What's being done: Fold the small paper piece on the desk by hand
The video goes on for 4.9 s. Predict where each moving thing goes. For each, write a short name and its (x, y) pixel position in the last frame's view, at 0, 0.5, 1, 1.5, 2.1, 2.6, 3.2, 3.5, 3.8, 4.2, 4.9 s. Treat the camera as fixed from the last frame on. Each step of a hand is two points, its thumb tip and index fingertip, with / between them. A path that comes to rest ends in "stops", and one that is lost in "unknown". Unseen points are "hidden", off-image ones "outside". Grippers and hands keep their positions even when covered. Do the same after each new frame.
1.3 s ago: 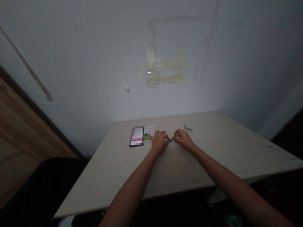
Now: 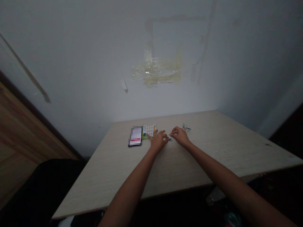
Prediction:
right hand: (171, 135)/(172, 132) (172, 133)/(174, 131) (171, 138)/(172, 135) (172, 139)/(172, 137) stops

